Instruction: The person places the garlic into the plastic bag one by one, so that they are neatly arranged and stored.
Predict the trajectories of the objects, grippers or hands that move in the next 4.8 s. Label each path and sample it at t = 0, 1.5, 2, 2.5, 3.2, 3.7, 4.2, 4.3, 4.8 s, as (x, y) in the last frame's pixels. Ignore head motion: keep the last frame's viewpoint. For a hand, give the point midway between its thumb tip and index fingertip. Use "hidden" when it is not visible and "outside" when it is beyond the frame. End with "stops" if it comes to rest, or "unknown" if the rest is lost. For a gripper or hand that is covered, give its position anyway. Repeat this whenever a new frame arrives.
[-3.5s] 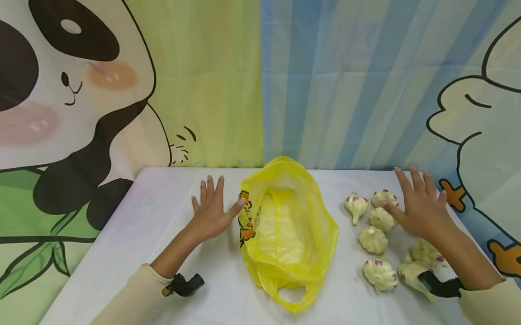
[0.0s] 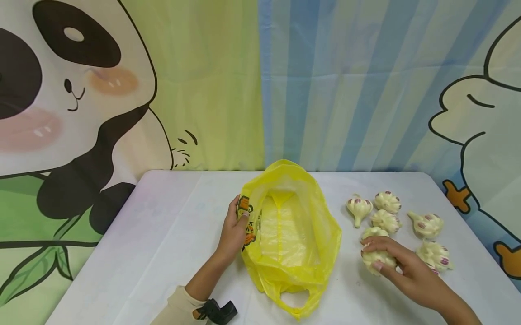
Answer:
garlic bulb: (379, 259) (365, 220) (344, 212) (323, 203) (302, 202) (288, 209) (284, 219) stops
right hand: (367, 259) (356, 221) (336, 212) (314, 203) (290, 201) (277, 210) (273, 222) (273, 223) (275, 228)

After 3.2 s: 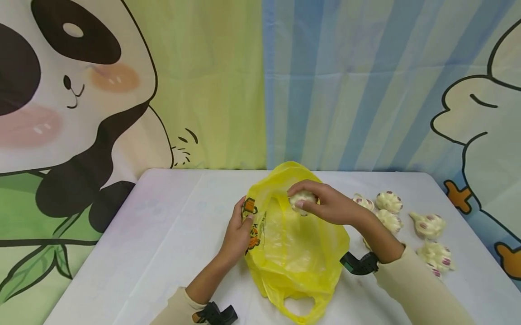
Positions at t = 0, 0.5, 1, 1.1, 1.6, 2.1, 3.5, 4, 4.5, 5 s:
garlic bulb: (304, 201) (290, 208) (285, 218) (285, 219) (285, 222) stops
right hand: (291, 200) (278, 209) (274, 222) (274, 222) (276, 227) (275, 228) (275, 223) (286, 233) (298, 241) (318, 246)

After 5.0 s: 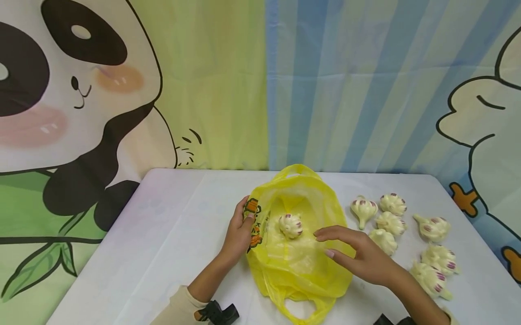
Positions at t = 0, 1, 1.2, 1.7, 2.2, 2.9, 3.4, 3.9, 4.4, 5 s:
garlic bulb: (429, 279) (429, 279) (429, 279) (429, 279) (429, 279) (426, 279) (428, 278) (425, 276) (418, 272) (405, 258)
right hand: (320, 247) (367, 269) (379, 265) (414, 266) (445, 271) (431, 275) (428, 277) (423, 275) (414, 268) (400, 256)

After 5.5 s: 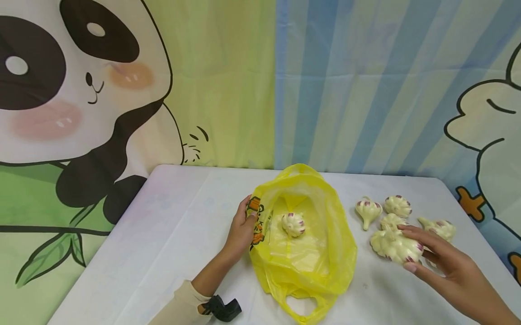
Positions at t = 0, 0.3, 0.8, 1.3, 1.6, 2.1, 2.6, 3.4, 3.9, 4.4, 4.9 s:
garlic bulb: (402, 248) (394, 241) (386, 235) (383, 234) (374, 234) (358, 225) (343, 219) (306, 205) (294, 209) (293, 210) (286, 217)
right hand: (399, 247) (393, 241) (387, 235) (386, 233) (376, 233) (358, 225) (344, 218) (305, 205) (291, 208) (289, 210) (285, 214)

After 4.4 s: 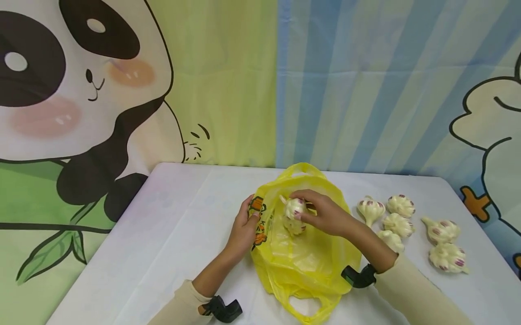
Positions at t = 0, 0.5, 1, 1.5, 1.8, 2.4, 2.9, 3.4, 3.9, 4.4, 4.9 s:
garlic bulb: (295, 209) (287, 217) (279, 223) stops
right hand: (291, 209) (286, 213) (289, 214) (295, 209) (304, 203) (320, 199) (341, 200) (360, 206) (374, 211) (390, 221) (393, 226)

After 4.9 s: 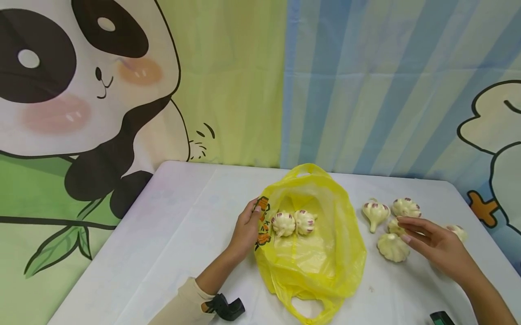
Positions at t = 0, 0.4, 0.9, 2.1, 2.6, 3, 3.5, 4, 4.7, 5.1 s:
garlic bulb: (393, 246) (393, 246) (391, 247) (393, 245) (394, 245) (393, 242) (390, 237) (383, 232) (376, 222) (372, 219)
right hand: (398, 229) (400, 232) (389, 237) (388, 241) (390, 239) (390, 237) (388, 234) (382, 229) (376, 219) (372, 215)

